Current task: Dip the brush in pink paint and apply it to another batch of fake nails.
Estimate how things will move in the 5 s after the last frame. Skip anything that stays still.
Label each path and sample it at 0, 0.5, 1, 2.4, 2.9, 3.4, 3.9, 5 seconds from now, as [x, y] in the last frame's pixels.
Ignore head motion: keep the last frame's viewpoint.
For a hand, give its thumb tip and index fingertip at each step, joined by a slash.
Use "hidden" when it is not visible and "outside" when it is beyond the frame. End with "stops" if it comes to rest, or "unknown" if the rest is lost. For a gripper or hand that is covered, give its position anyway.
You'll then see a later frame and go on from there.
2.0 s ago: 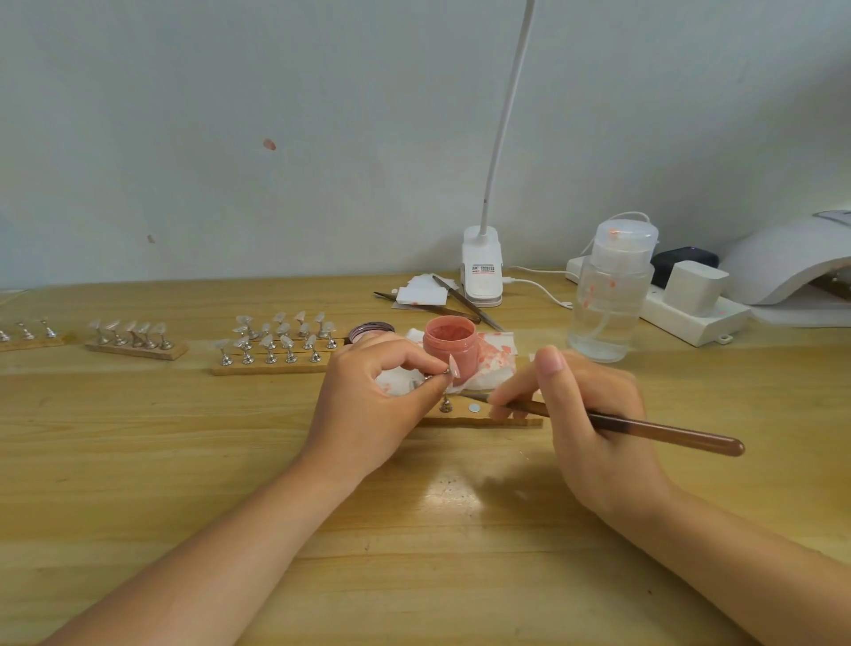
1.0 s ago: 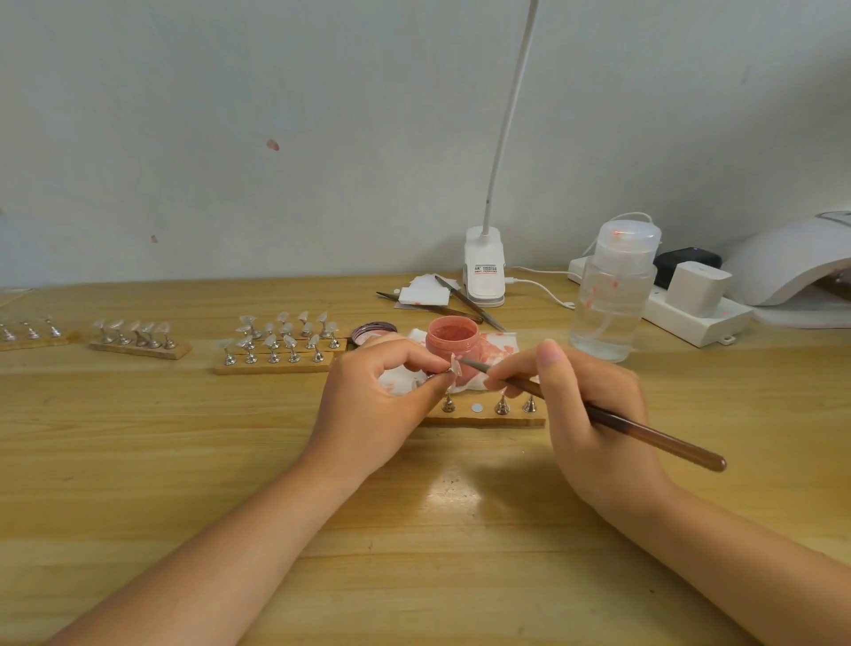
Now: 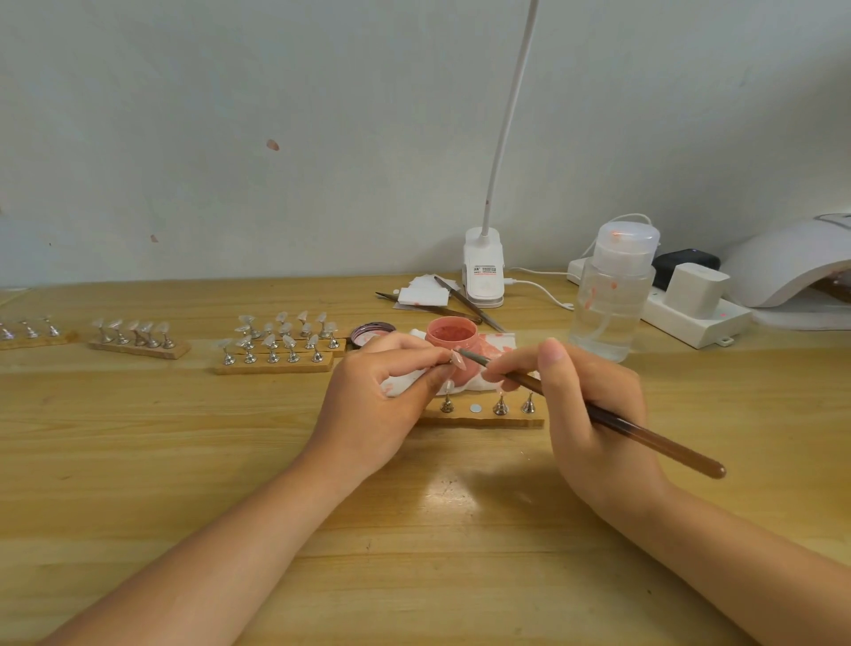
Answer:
brown-handled nail brush: [592, 410] [612, 416] [590, 410] [594, 406] [587, 397] [593, 395] [606, 402] [604, 406]

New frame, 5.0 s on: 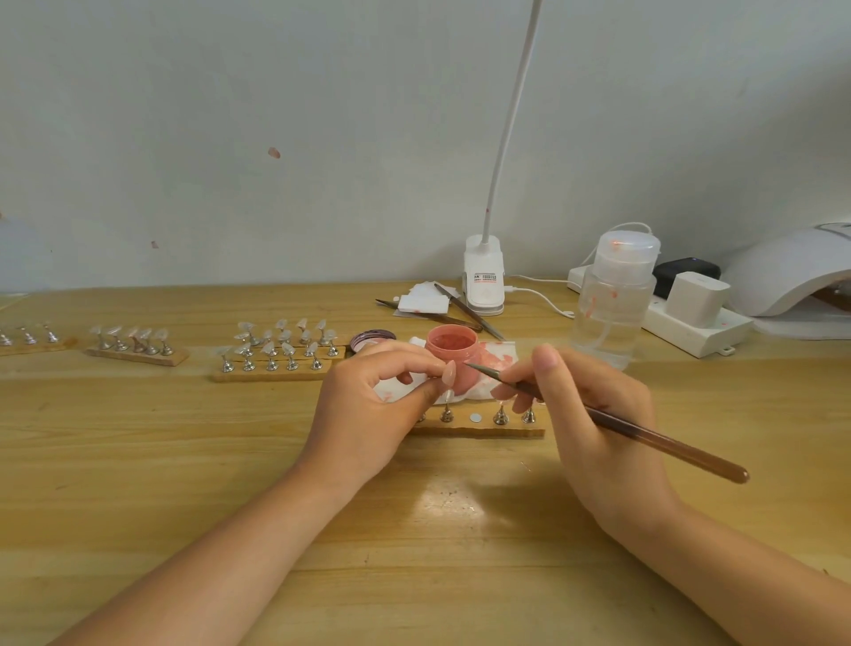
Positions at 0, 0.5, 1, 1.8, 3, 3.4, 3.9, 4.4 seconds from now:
brown-handled nail brush: [605, 420] [584, 430] [586, 423] [592, 420] [603, 421] [588, 417] [618, 421] [544, 405]
left hand: [461, 376]/[464, 372] [450, 383]/[463, 368] [448, 383]/[463, 369] [453, 384]/[464, 367] [449, 379]/[462, 361] [459, 380]/[475, 360] [457, 373]/[469, 349] [470, 386]/[489, 366]
right hand: [537, 347]/[497, 377] [527, 356]/[479, 396] [537, 352]/[483, 391] [526, 345]/[483, 393] [546, 345]/[492, 392] [531, 344]/[482, 383] [554, 337]/[499, 382] [445, 397]/[465, 359]

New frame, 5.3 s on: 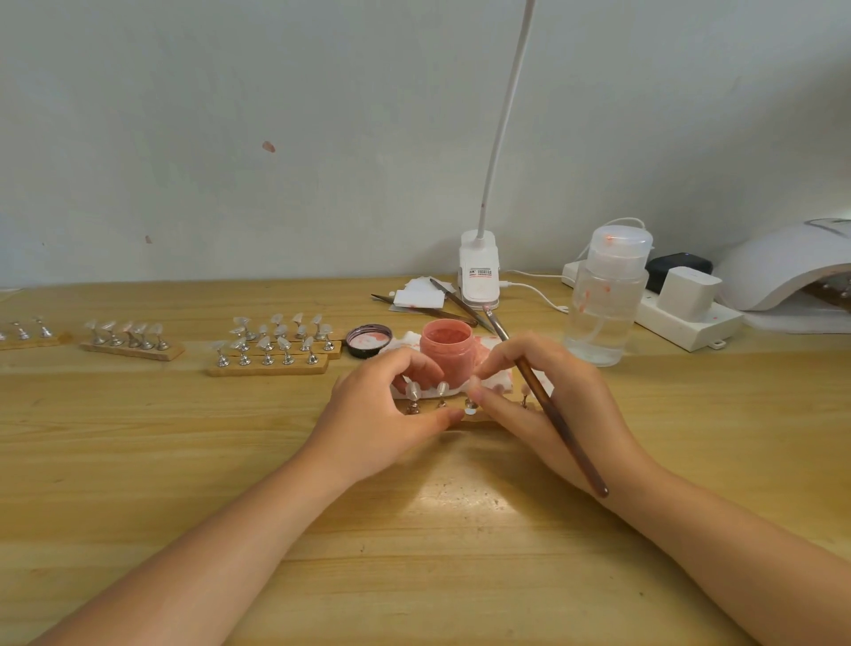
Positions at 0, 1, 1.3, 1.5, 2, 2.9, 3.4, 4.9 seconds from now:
brown-handled nail brush: [544, 398] [540, 267] [488, 276] [482, 281] [533, 265] [573, 262] [598, 414] [600, 420]
fake nail on metal stand: [441, 397] [441, 397] [441, 397] [441, 397] [444, 397] [432, 367] [431, 365] [439, 369]
left hand: [469, 409]/[451, 378] [459, 405]/[455, 398] [458, 405]/[455, 398] [459, 405]/[454, 397] [466, 403]/[461, 402] [439, 372]/[444, 366] [445, 365]/[454, 352] [449, 371]/[456, 360]
right hand: [465, 389]/[479, 377] [479, 248]/[469, 291] [430, 280]/[471, 302] [423, 289]/[469, 306] [485, 245]/[514, 284] [528, 235]/[538, 275] [523, 328]/[479, 365] [535, 337]/[482, 395]

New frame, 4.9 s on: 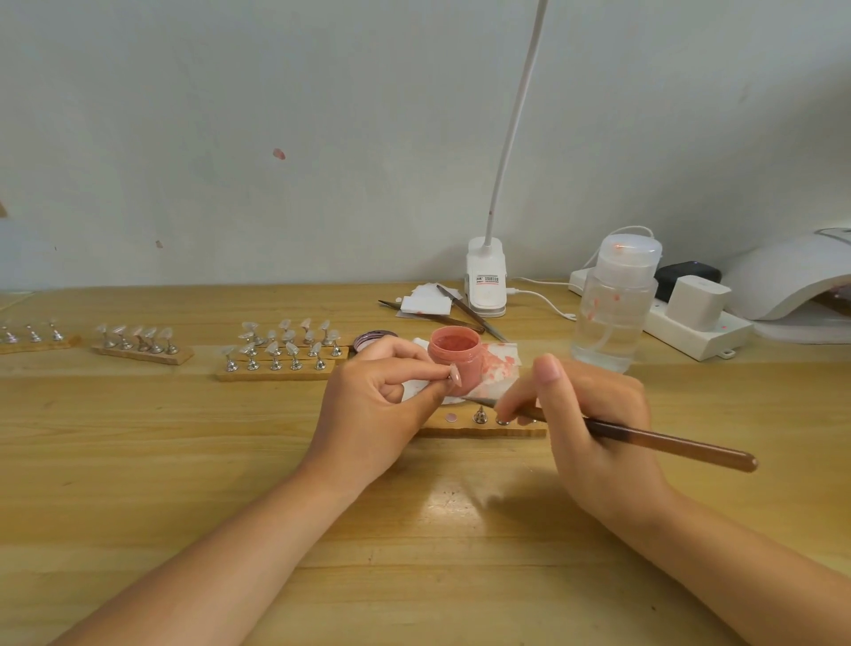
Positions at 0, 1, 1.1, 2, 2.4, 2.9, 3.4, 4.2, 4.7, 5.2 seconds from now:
brown-handled nail brush: [612, 430] [601, 424] [603, 424] [593, 412] [620, 411] [617, 412] [618, 411] [620, 418] [595, 432] [598, 440]
right hand: [547, 347]/[491, 403] [538, 350]/[490, 400] [542, 347]/[492, 392] [543, 340]/[491, 387] [553, 339]/[499, 396] [548, 336]/[493, 395] [551, 333]/[495, 395] [558, 345]/[502, 405] [541, 353]/[489, 387] [531, 354]/[481, 404]

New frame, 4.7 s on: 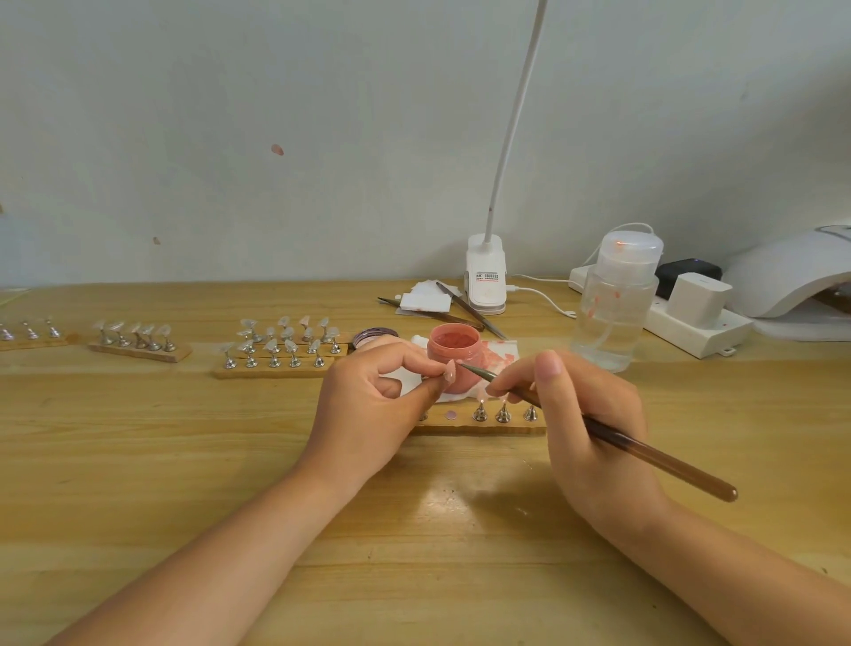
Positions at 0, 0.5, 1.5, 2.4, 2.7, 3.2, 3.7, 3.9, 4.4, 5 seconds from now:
brown-handled nail brush: [596, 429] [599, 437] [593, 430] [591, 416] [596, 417] [599, 427] [598, 425] [580, 423] [613, 413] [603, 428]
right hand: [541, 349]/[489, 384] [532, 351]/[482, 401] [533, 350]/[484, 394] [539, 345]/[485, 396] [538, 346]/[486, 403] [533, 351]/[482, 406] [531, 351]/[483, 407] [526, 349]/[479, 396] [564, 337]/[504, 380] [539, 351]/[486, 404]

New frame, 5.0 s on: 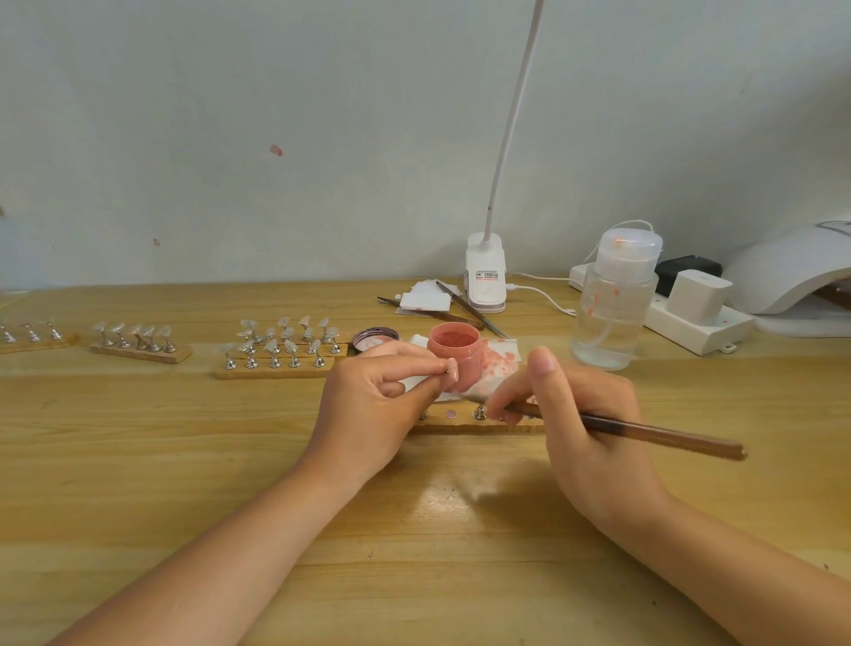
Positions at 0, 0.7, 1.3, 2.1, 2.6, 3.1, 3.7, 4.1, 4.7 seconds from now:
brown-handled nail brush: [602, 425] [583, 416] [591, 406] [592, 405] [590, 408] [589, 418] [584, 419] [608, 420] [596, 412]
right hand: [538, 349]/[485, 403] [528, 342]/[481, 385] [528, 333]/[484, 386] [538, 334]/[484, 389] [534, 338]/[483, 386] [529, 342]/[481, 392] [528, 348]/[482, 398] [537, 343]/[488, 399] [538, 338]/[488, 388]

